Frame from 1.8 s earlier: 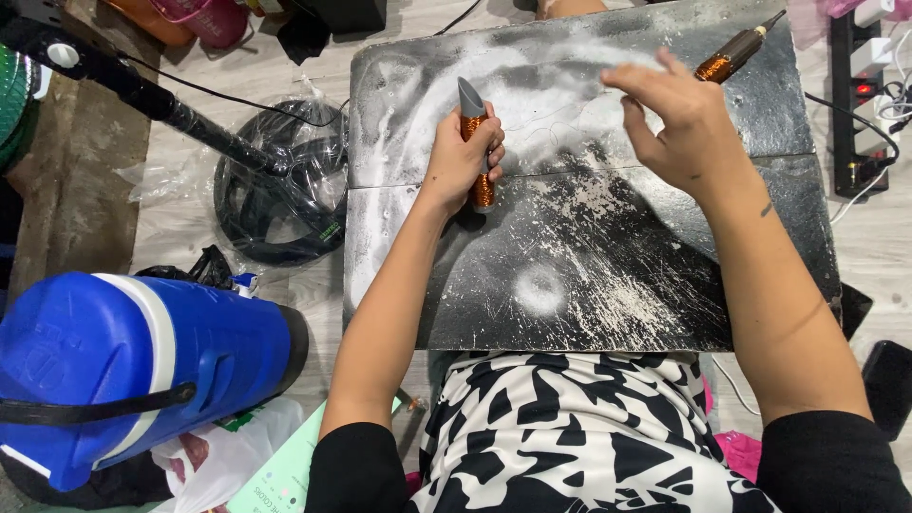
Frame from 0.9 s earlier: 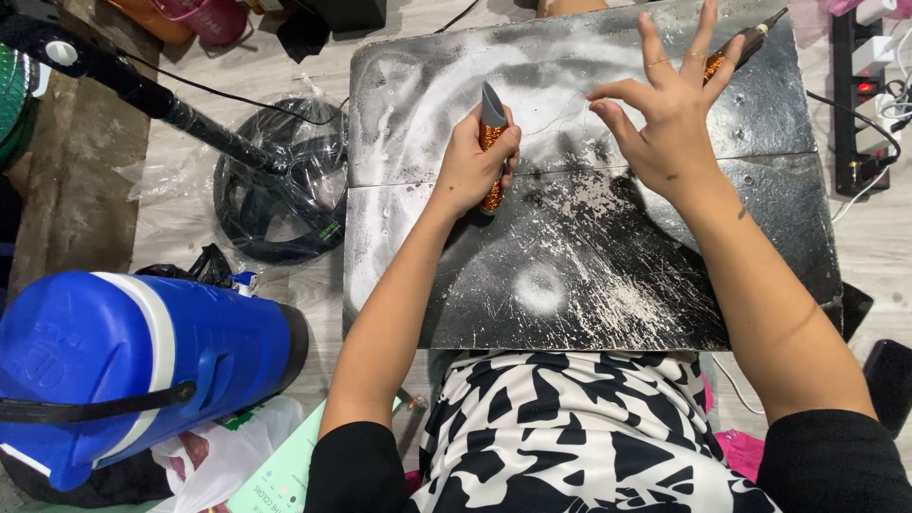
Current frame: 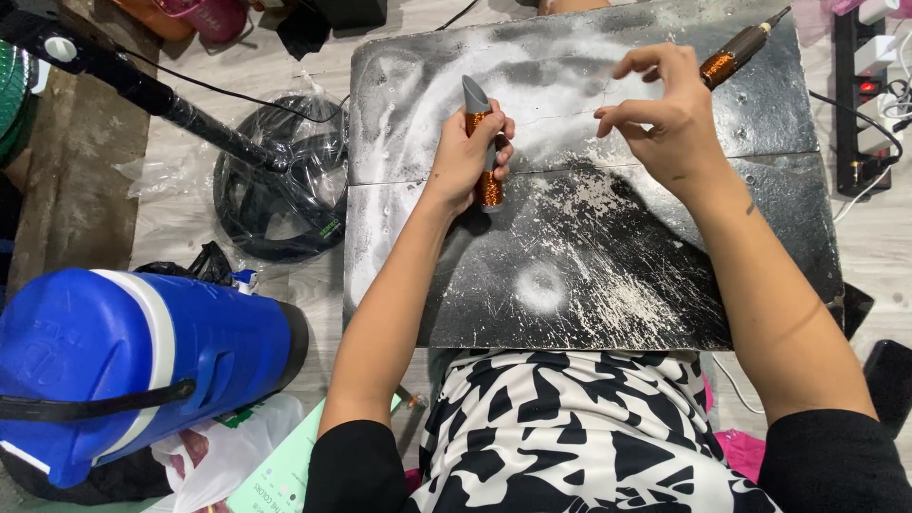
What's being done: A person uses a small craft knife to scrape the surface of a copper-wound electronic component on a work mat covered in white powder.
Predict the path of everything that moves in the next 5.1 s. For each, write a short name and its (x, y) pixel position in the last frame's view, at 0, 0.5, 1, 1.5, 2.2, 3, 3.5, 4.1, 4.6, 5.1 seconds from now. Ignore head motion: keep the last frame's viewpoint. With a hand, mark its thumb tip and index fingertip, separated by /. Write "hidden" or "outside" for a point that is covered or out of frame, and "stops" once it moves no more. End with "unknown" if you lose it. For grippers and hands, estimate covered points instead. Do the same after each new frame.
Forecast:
gray beveled tube wound with copper wire: (483, 144) (475, 139) (516, 162) (521, 166) (521, 166) (542, 160) (538, 154) stops
left hand: (504, 115)/(500, 115) (499, 117)/(497, 118) (545, 156)/(544, 151) (549, 162)/(550, 157) (533, 182)/(550, 154) (553, 163)/(556, 120) (545, 152)/(562, 122) (555, 154)/(561, 113) (562, 159)/(566, 120) (552, 147)/(557, 114)
right hand: (599, 114)/(603, 134) (641, 107)/(618, 124) (559, 169)/(556, 164) (572, 159)/(570, 155) (578, 149)/(578, 147) (581, 148)/(588, 150) (578, 149)/(581, 153) (577, 152)/(579, 156) (573, 156)/(573, 158) (573, 149)/(572, 144)

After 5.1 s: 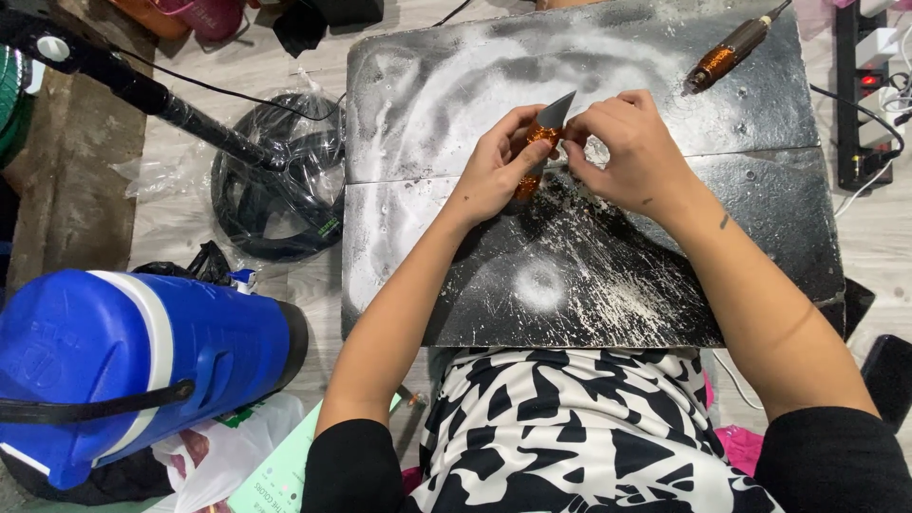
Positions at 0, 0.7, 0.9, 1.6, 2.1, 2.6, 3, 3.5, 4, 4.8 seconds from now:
gray beveled tube wound with copper wire: (539, 148) (528, 144) (520, 143) (525, 153) (528, 147) (532, 140) (521, 146) (514, 144) (518, 147) (528, 152)
left hand: (550, 145)/(555, 110) (543, 137)/(546, 111) (535, 131)/(536, 105) (545, 144)/(546, 122) (547, 146)/(548, 119) (554, 137)/(551, 96) (538, 130)/(542, 99) (529, 124)/(535, 99) (531, 127)/(540, 103) (546, 144)/(554, 120)
right hand: (571, 146)/(570, 141) (563, 149)/(566, 138) (570, 140)/(573, 127) (560, 138)/(555, 134) (560, 136)/(559, 136) (553, 139)/(551, 134) (549, 148)/(546, 138) (569, 126)/(566, 125) (557, 144)/(557, 140) (615, 87)/(610, 79)

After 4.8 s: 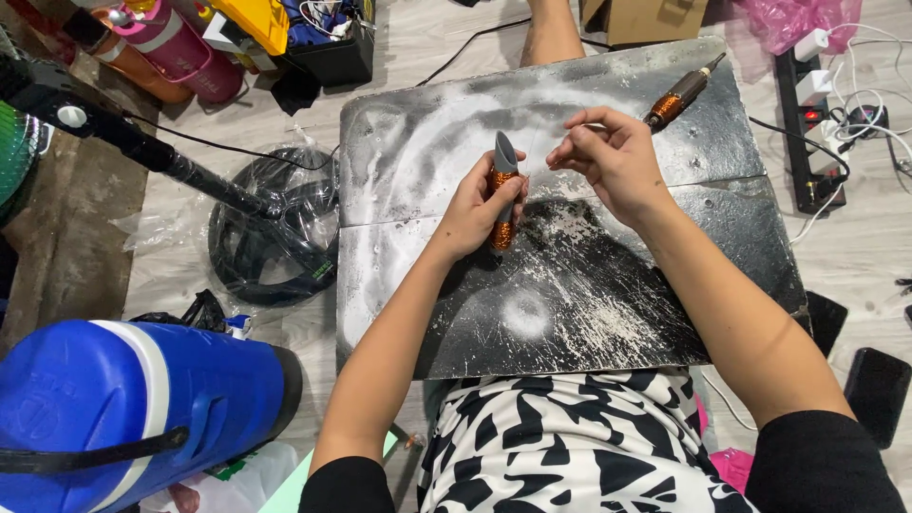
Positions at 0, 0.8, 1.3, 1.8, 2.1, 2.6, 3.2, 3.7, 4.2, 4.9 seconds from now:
left hand: (518, 182)/(525, 160) (525, 186)/(532, 165) (515, 179)/(521, 161) (508, 173)/(515, 153) (513, 176)/(520, 156) (514, 178)/(520, 159) (516, 180)/(524, 159) (517, 180)/(522, 157) (505, 167)/(513, 145) (501, 164)/(511, 146)
right hand: (576, 131)/(571, 124) (575, 136)/(561, 141) (575, 130)/(563, 123) (547, 168)/(541, 144) (540, 176)/(530, 162) (547, 172)/(532, 170) (545, 179)/(531, 173) (547, 176)/(536, 174) (539, 170)/(533, 161) (549, 159)/(552, 154)

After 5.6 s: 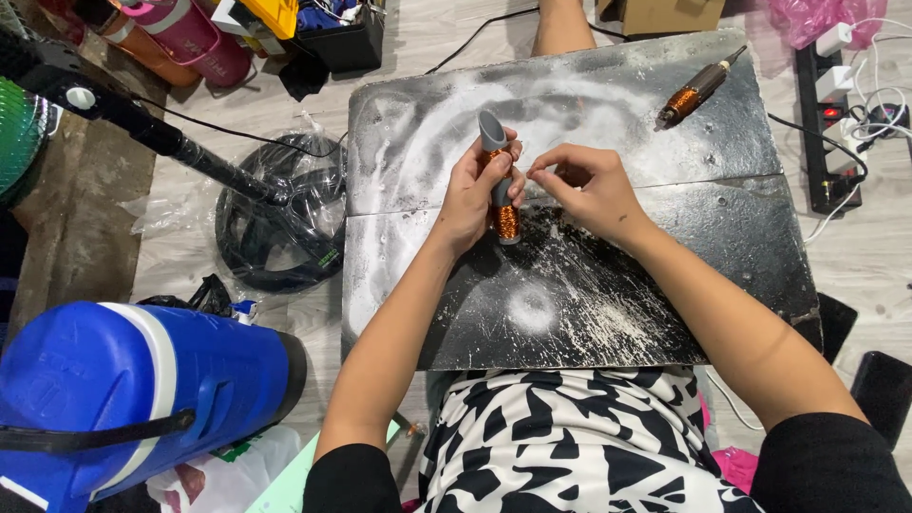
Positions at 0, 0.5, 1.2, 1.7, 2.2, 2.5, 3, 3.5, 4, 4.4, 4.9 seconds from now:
gray beveled tube wound with copper wire: (500, 177) (497, 174) (503, 178) (503, 179) (509, 179) (514, 182) (508, 180) (511, 181) (518, 185) stops
left hand: (507, 154)/(516, 132) (507, 152)/(509, 130) (520, 163)/(521, 137) (520, 163)/(523, 139) (529, 171)/(529, 147) (534, 179)/(534, 152) (532, 179)/(530, 150) (535, 183)/(532, 155) (540, 191)/(542, 164) stops
right hand: (539, 173)/(533, 170) (551, 164)/(546, 163) (552, 164)/(557, 142) (547, 167)/(551, 175) (548, 166)/(547, 172) (546, 165)/(544, 170) (548, 170)/(549, 171) (551, 173)/(553, 177) (553, 169)/(543, 164) (553, 180)/(548, 178) (550, 173)/(550, 167)

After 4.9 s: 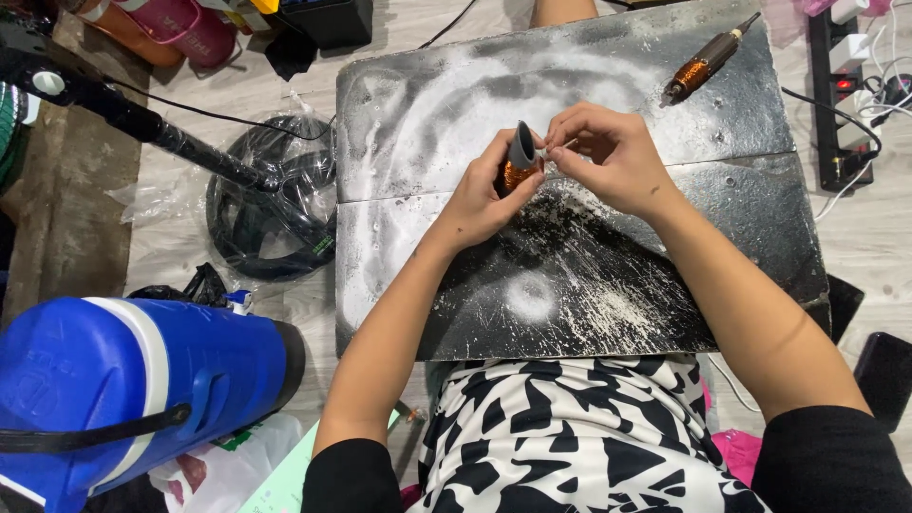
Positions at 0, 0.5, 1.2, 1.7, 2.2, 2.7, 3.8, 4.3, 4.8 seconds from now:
gray beveled tube wound with copper wire: (519, 167) (511, 167) (506, 168) (512, 176) (508, 168) (509, 168) (509, 160) (521, 172) (538, 180)
right hand: (549, 154)/(549, 148) (554, 169)/(549, 155) (576, 171)/(561, 139) (557, 168)/(548, 161) (557, 153)/(551, 154) (550, 162)/(549, 161) (597, 138)/(548, 146) (555, 160)/(543, 172) (565, 172)/(556, 167)

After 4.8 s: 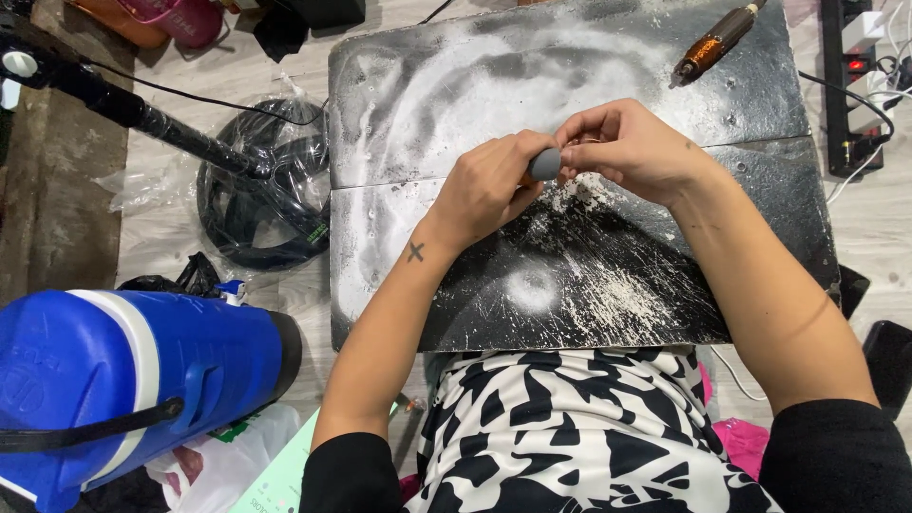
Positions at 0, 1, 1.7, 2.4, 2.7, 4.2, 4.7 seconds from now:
gray beveled tube wound with copper wire: (539, 167) (511, 156) (543, 170) (515, 151) (538, 159) (487, 132) (485, 132)
left hand: (541, 163)/(555, 137) (538, 162)/(540, 132) (544, 178)/(555, 149) (545, 163)/(543, 134) (539, 172)/(549, 136) (516, 129)/(506, 103) (514, 131)/(506, 107)
right hand: (566, 158)/(557, 152) (567, 155)/(555, 117) (567, 168)/(550, 119) (565, 156)/(548, 110) (563, 156)/(543, 123) (551, 133)/(544, 132) (564, 115)/(565, 110)

